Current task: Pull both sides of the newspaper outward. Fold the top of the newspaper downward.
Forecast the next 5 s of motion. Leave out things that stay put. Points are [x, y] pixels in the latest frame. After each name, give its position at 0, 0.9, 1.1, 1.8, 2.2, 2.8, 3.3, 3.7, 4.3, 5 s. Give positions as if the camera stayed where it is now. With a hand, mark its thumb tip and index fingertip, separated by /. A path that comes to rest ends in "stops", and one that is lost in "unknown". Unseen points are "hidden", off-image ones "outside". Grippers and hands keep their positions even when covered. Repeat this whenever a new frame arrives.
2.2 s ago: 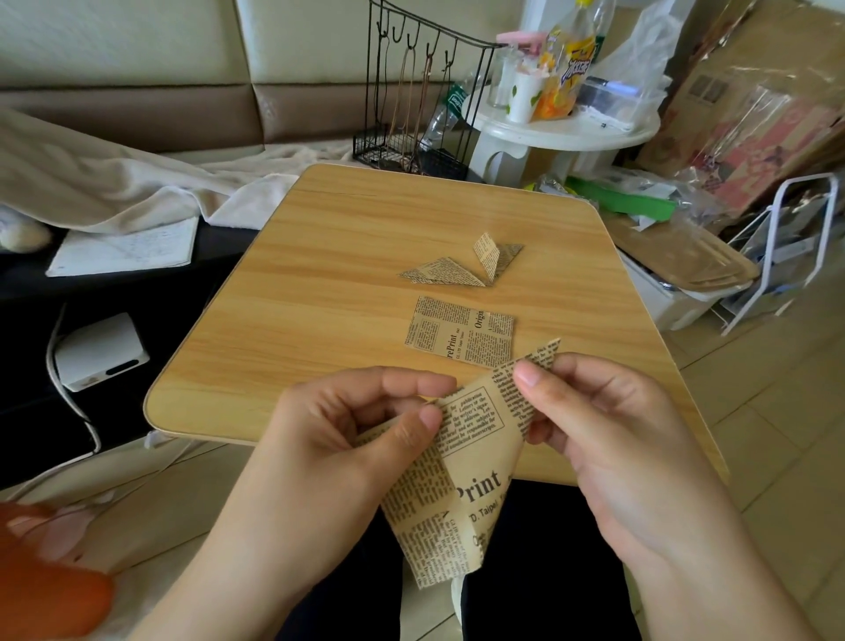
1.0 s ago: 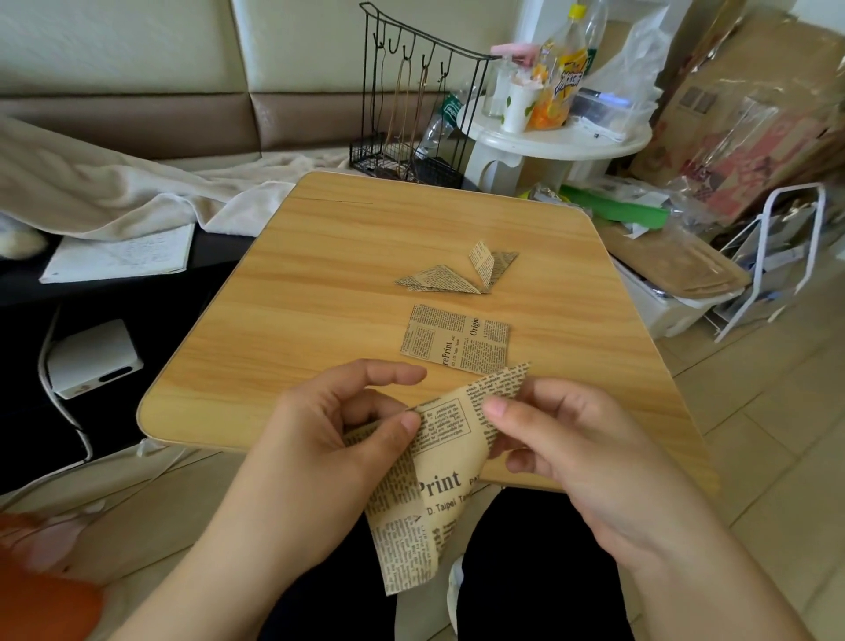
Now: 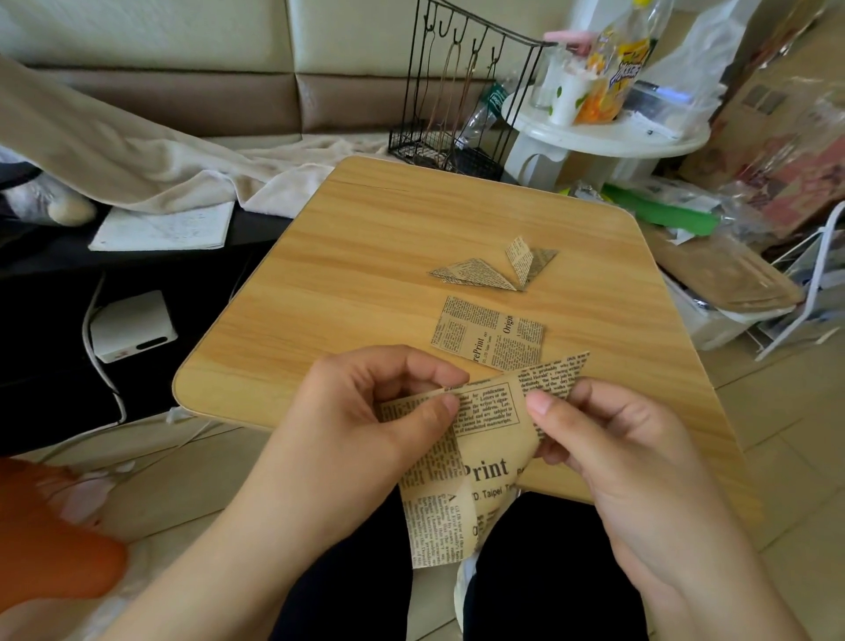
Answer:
folded brown newspaper-print paper: [469, 452] [470, 462] [469, 461] [459, 457] [464, 455] [466, 459] [427, 437] [441, 408] [437, 401] [435, 403]
left hand: [466, 402]/[478, 372] [475, 423]/[483, 393] [474, 422]/[483, 392] [469, 413]/[477, 386] [466, 415]/[473, 387] [467, 417]/[477, 384] [452, 396]/[460, 395] [451, 375]/[462, 363] [400, 376]/[441, 381] [409, 377]/[436, 385]
right hand: [514, 407]/[530, 432] [552, 375]/[537, 390] [531, 370]/[536, 387] [550, 389]/[535, 387] [548, 387]/[536, 403] [546, 391]/[536, 399] [472, 410]/[475, 413] [456, 382]/[463, 393] [464, 367]/[472, 384] [475, 425]/[447, 410]

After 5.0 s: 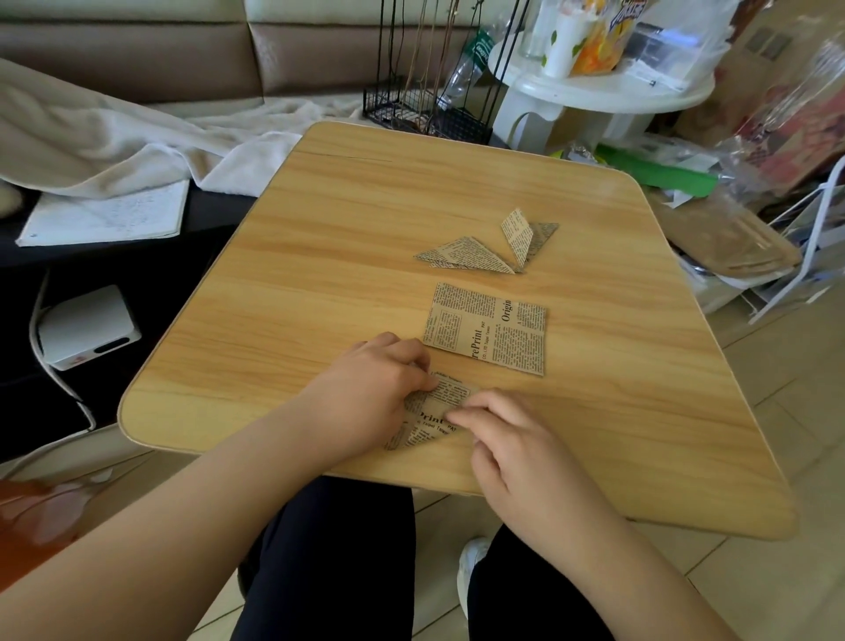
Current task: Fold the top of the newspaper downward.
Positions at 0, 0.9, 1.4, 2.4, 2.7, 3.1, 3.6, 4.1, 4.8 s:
folded brown newspaper-print paper: [430, 412] [451, 411] [454, 409] [415, 409] [422, 402] [424, 405] [428, 407] [426, 405] [416, 405]
left hand: [399, 386]/[430, 388] [458, 426]/[440, 390] [452, 426]/[445, 381] [380, 426]/[381, 430] [412, 420]/[413, 419] [400, 426]/[404, 426] [399, 428]/[401, 425] [402, 428]/[387, 424] [383, 423]/[395, 422]
right hand: [478, 438]/[445, 418] [463, 415]/[479, 423] [526, 405]/[541, 412] [438, 429]/[453, 442] [428, 423]/[453, 436] [449, 426]/[472, 436] [505, 428]/[529, 438] [516, 427]/[519, 425] [422, 428]/[430, 409]

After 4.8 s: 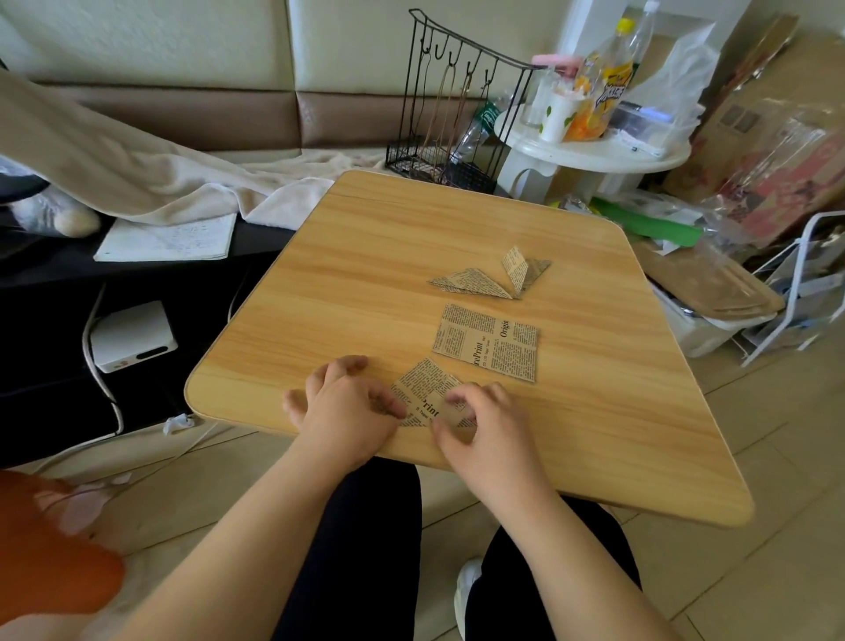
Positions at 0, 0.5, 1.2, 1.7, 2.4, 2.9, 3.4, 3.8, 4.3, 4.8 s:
folded brown newspaper-print paper: [426, 398] [425, 453] [442, 424] stops
left hand: [399, 412]/[409, 409] [363, 442]/[427, 420] [428, 442]/[416, 433] [423, 430]/[409, 433] [425, 433]/[419, 431] [436, 437]/[439, 399] [427, 432]/[444, 399] [426, 430]/[444, 399] [425, 429]/[443, 399] [447, 441]/[439, 404]
right hand: [431, 417]/[438, 403] [424, 511]/[435, 464] [490, 457]/[494, 467] [469, 445]/[490, 462] [474, 444]/[486, 458] [479, 442]/[494, 456] [482, 445]/[495, 457] [493, 449]/[498, 447] [464, 474]/[449, 445] [458, 468]/[446, 450]

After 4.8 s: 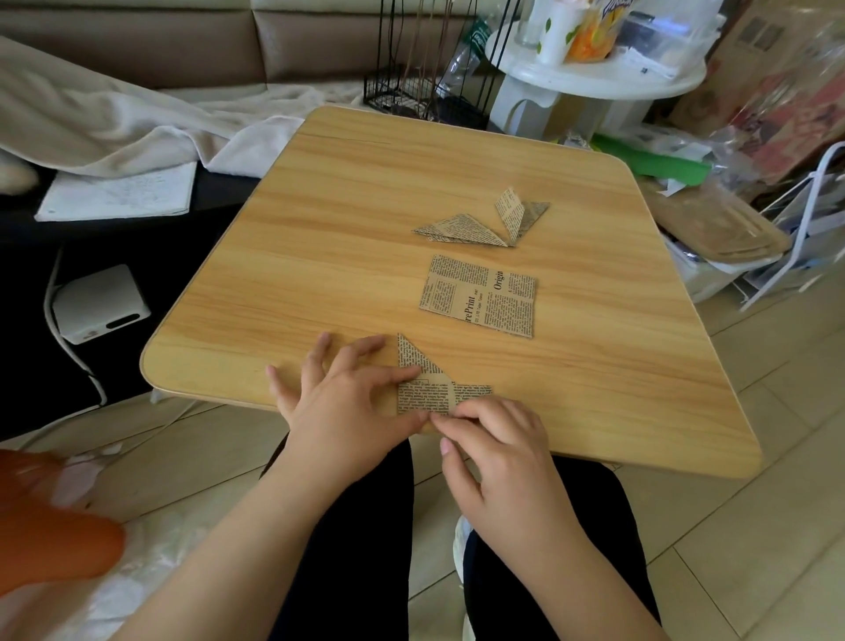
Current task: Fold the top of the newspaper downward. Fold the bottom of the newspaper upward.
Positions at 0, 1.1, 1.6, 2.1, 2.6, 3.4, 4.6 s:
folded brown newspaper-print paper: [428, 387] [425, 384] [431, 390] [427, 390] [431, 392] [427, 383] [516, 301]
left hand: [437, 406]/[427, 366] [435, 403]/[424, 367] [431, 404]/[424, 368] [420, 405]/[426, 364] [408, 404]/[429, 362] [395, 404]/[412, 328] [556, 413]/[535, 360]
right hand: [449, 435]/[437, 415] [421, 408]/[444, 412] [516, 409]/[528, 417] [433, 409]/[457, 417] [488, 418]/[503, 427] [458, 417]/[465, 411] [533, 411]/[537, 383]

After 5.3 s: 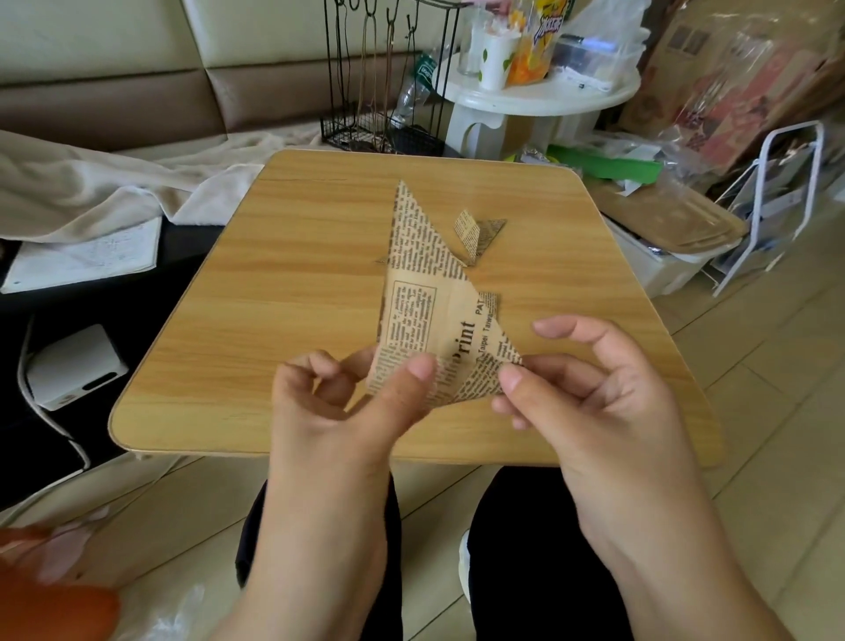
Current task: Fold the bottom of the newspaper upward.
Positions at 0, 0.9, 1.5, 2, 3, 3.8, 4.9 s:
folded brown newspaper-print paper: [430, 321] [412, 366] [418, 379] [414, 390] [403, 386] [395, 374] [390, 380]
left hand: [442, 368]/[343, 352] [486, 412]/[489, 354] [478, 418]/[474, 357] [476, 418]/[472, 357] [439, 431]/[420, 369] [394, 384]/[382, 307] [383, 413]/[370, 421]
right hand: [492, 372]/[524, 329] [481, 422]/[508, 310] [490, 396]/[492, 407] [515, 404]/[497, 406] [449, 417]/[452, 444] [425, 442]/[408, 424] [386, 421]/[403, 422]

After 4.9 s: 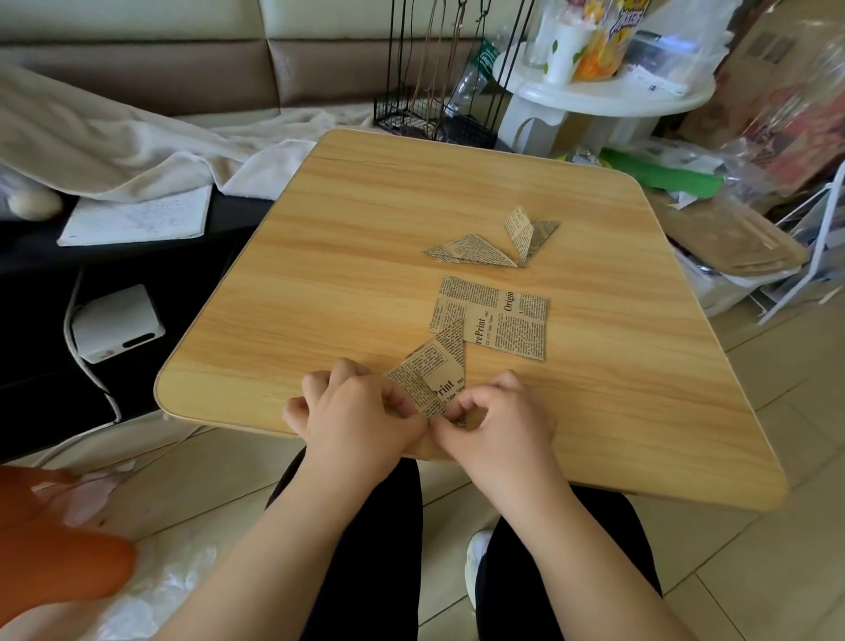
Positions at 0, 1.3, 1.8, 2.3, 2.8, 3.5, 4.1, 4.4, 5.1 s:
folded brown newspaper-print paper: [433, 377] [433, 380] [440, 415] [444, 408] [449, 410] [453, 413] stops
left hand: [423, 409]/[410, 416] [411, 406]/[402, 405] [378, 447]/[425, 423] [429, 417]/[414, 417] [426, 421]/[432, 423] [439, 428]/[447, 426] [438, 430]/[446, 424] [438, 428]/[442, 416] [437, 428]/[437, 425]
right hand: [425, 418]/[443, 421] [463, 425]/[450, 417] [483, 451]/[484, 448] [486, 426]/[504, 434] [474, 419]/[489, 426] [487, 423]/[493, 434] [487, 423]/[495, 436] [457, 437]/[470, 445] [507, 442]/[514, 452]

